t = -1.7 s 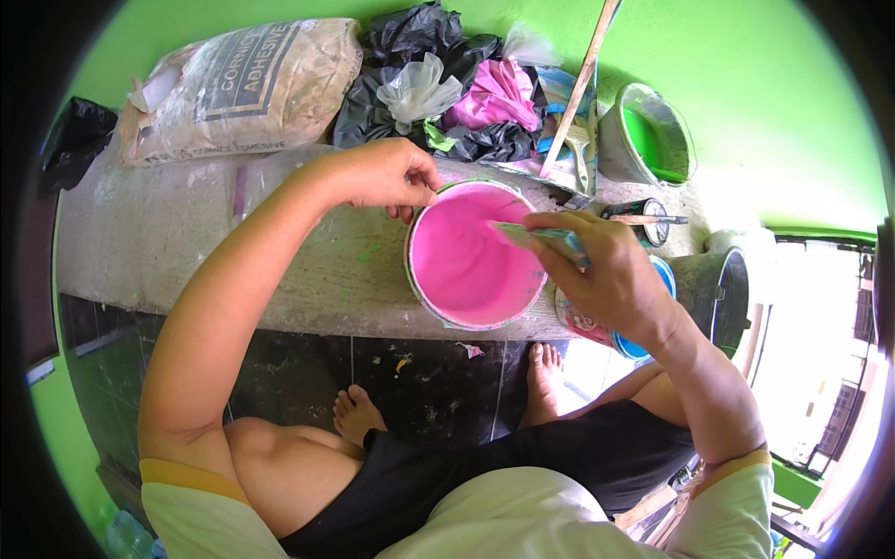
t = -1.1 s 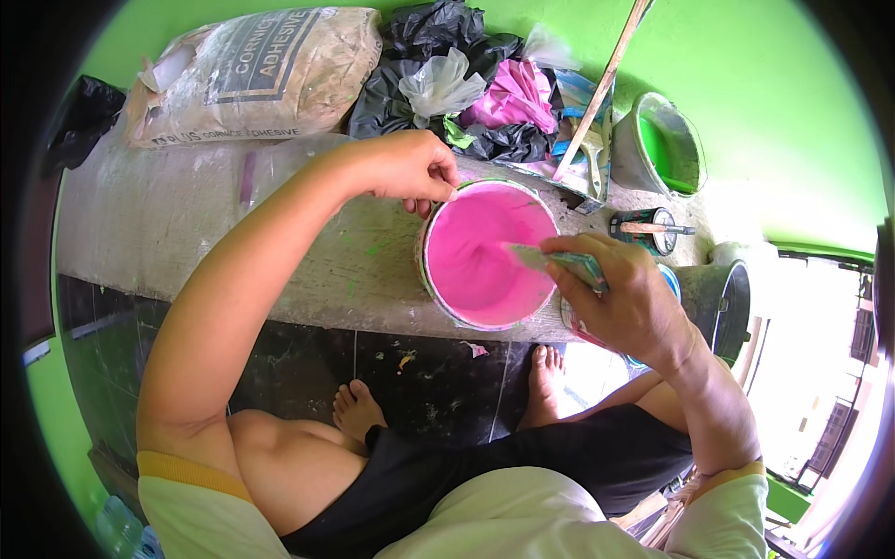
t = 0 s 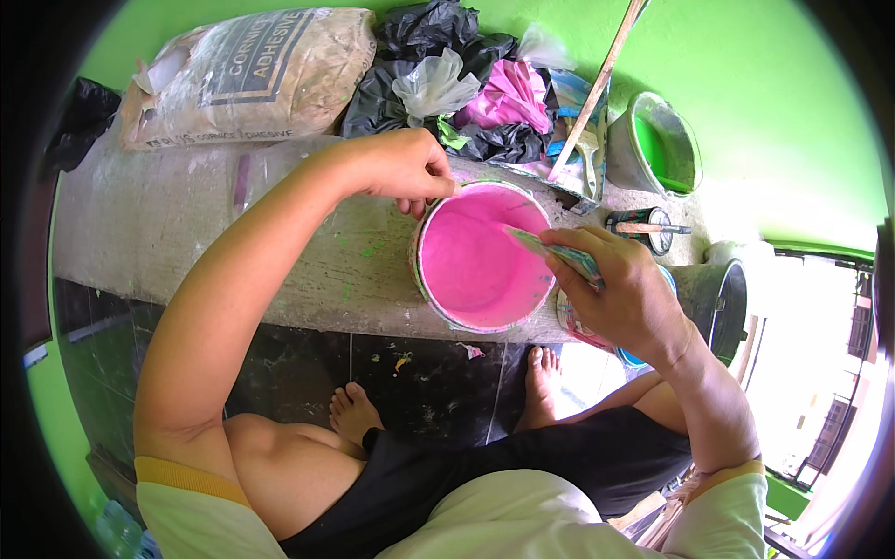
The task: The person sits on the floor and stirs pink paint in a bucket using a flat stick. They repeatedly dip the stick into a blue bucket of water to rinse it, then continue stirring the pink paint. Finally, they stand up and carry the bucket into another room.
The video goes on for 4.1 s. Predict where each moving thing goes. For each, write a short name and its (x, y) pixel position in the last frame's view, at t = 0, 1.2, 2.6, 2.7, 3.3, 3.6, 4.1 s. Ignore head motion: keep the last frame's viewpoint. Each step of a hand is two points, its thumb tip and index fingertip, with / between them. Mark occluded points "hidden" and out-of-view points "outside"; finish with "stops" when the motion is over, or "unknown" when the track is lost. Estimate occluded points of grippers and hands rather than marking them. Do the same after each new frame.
flat paint-stained stirring stick: (537, 245) (519, 250) (543, 264) (537, 258) (531, 265) (500, 281) (527, 246)
right hand: (554, 265)/(549, 241) (535, 268)/(531, 240) (548, 284)/(543, 257) (546, 279)/(542, 252) (548, 283)/(541, 258) (525, 303)/(511, 275) (549, 271)/(542, 246)

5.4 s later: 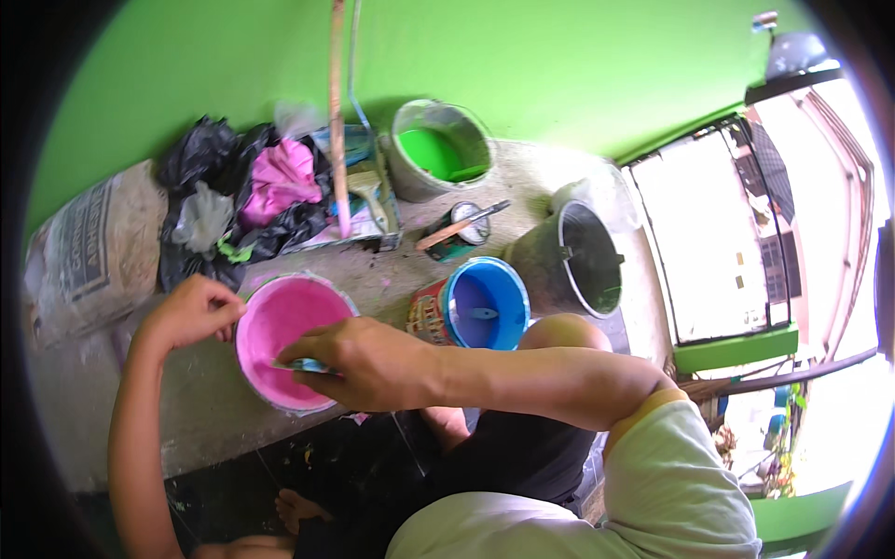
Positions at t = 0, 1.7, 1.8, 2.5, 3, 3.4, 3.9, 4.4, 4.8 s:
flat paint-stained stirring stick: (296, 365) (332, 310) (326, 311) (319, 354) (348, 299) (341, 291) stops
left hand: (244, 309)/(242, 316) (248, 310)/(245, 317) (248, 310)/(245, 317) (250, 304)/(249, 310) (244, 299)/(242, 309) (236, 304)/(233, 314) (229, 304)/(228, 312) (239, 311)/(236, 290) (243, 311)/(232, 279)
right hand: (310, 381)/(289, 356) (328, 331)/(314, 313) (327, 328)/(307, 307) (341, 374)/(301, 361) (382, 296)/(362, 231) (476, 305)/(487, 304) (454, 304)/(458, 307) (459, 295)/(456, 288) (457, 294)/(456, 290)

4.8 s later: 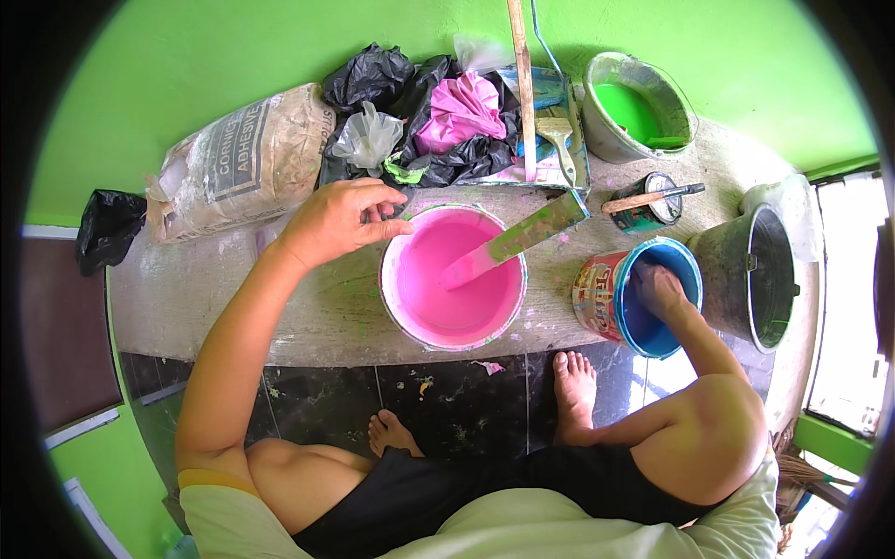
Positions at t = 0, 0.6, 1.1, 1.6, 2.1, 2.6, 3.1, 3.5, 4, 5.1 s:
flat paint-stained stirring stick: (515, 239) (515, 239) (515, 239) (515, 239) (515, 239) (497, 242) (462, 286) (507, 269) (468, 266) (498, 280)
left hand: (404, 233)/(400, 200) (404, 224)/(400, 192) (385, 215)/(377, 195) (372, 211)/(368, 196) (374, 202)/(368, 200) (370, 205)/(366, 203) (383, 212)/(376, 210) (393, 205)/(388, 203) (395, 209)/(392, 204) (400, 214)/(397, 207)
right hand: (634, 277)/(635, 272) (637, 281)/(638, 277) (647, 285)/(644, 275) (651, 300)/(648, 275) (677, 261)/(671, 233) (512, 212)/(526, 210) (445, 309)/(433, 279) (492, 282)/(495, 262) (458, 281)/(457, 260) (486, 294)/(486, 275)

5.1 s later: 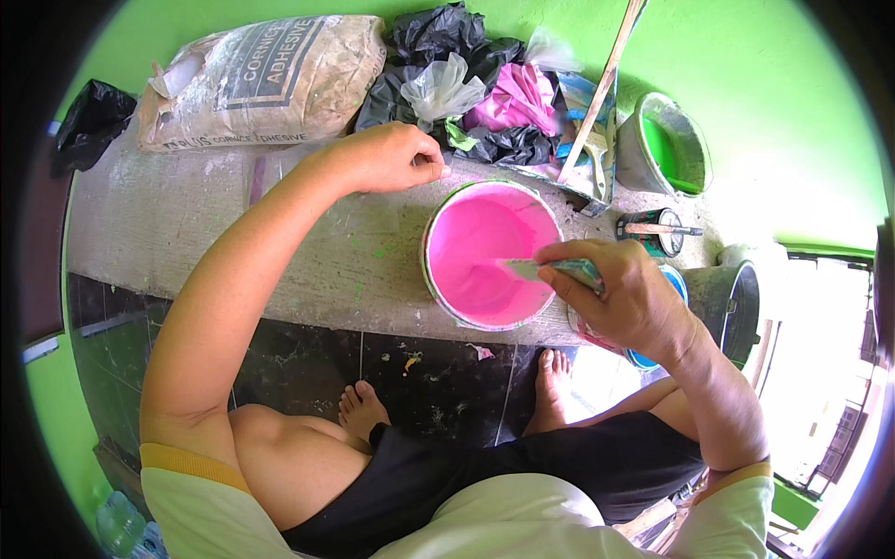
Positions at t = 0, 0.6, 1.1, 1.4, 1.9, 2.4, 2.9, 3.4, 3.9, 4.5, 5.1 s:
flat paint-stained stirring stick: (540, 268) (510, 283) (510, 244) (529, 283) (502, 270) (539, 232) (505, 295) (541, 243) (520, 251) (527, 247) (513, 284)
right hand: (548, 279)/(547, 262) (523, 293)/(515, 271) (524, 268)/(518, 242) (540, 290)/(535, 270) (518, 287)/(506, 260) (545, 243)/(540, 223) (514, 311)/(507, 286) (548, 258)/(547, 239) (531, 266)/(531, 245) (538, 254)/(540, 239) (525, 291)/(519, 271)

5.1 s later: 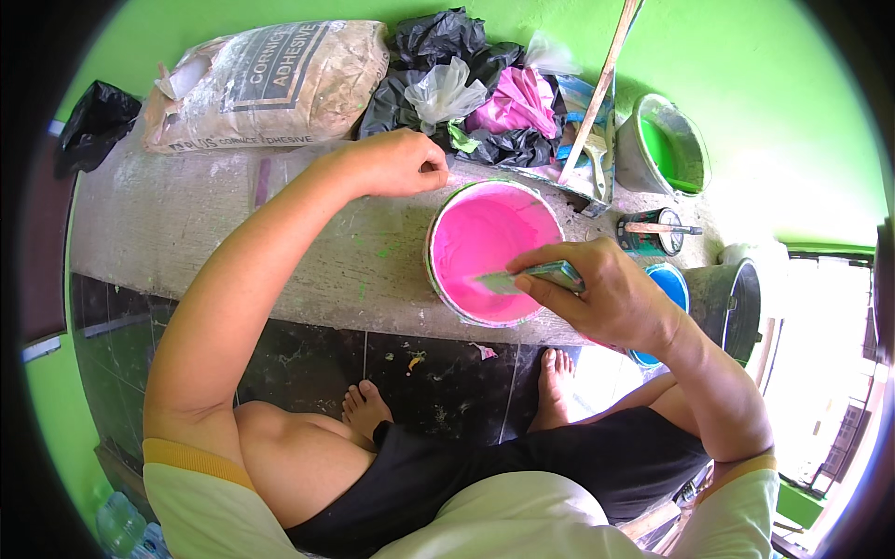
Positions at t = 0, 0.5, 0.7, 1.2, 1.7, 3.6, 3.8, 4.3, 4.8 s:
flat paint-stained stirring stick: (515, 281) (516, 236) (504, 277) (532, 236) (558, 280) (533, 257) (555, 268) (526, 267) (522, 300)
bucket of pink paint: (496, 254) (496, 254) (496, 254) (487, 256) (502, 274) (491, 281) stops
left hand: (447, 184)/(437, 178) (445, 186)/(438, 180) (455, 190)/(442, 184) (481, 186)/(465, 197) (496, 210)/(463, 217) (478, 222)/(442, 222) (481, 217)/(446, 217) stops
right hand: (527, 285)/(520, 266) (531, 256)/(528, 234) (523, 285)/(514, 265) (548, 248)/(543, 226) (570, 289)/(566, 270) (559, 294)/(548, 267) (565, 287)/(561, 264) (543, 290)/(538, 263) (539, 307)/(533, 288)

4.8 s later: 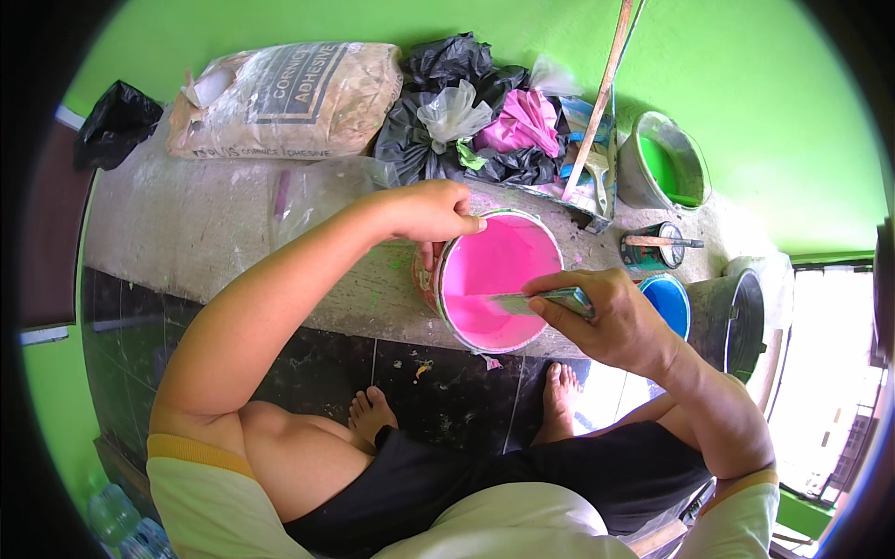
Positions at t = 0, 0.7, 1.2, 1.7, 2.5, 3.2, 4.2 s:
flat paint-stained stirring stick: (523, 302) (530, 291) (529, 264) (540, 281) (530, 250) (521, 237) (526, 247)
bucket of pink paint: (495, 281) (493, 280) (494, 279) (494, 275) (479, 261) stops
left hand: (486, 226)/(454, 226) (482, 224)/(454, 226) (484, 223)/(454, 225) (481, 220)/(449, 223) (463, 192)/(440, 204) (455, 186)/(436, 206) (467, 190)/(430, 212)
right hand: (539, 308)/(534, 291) (542, 296)/(540, 281) (543, 284)/(541, 261) (548, 293)/(547, 274) (538, 268)/(536, 245) (529, 248)/(530, 228) (534, 263)/(532, 242)

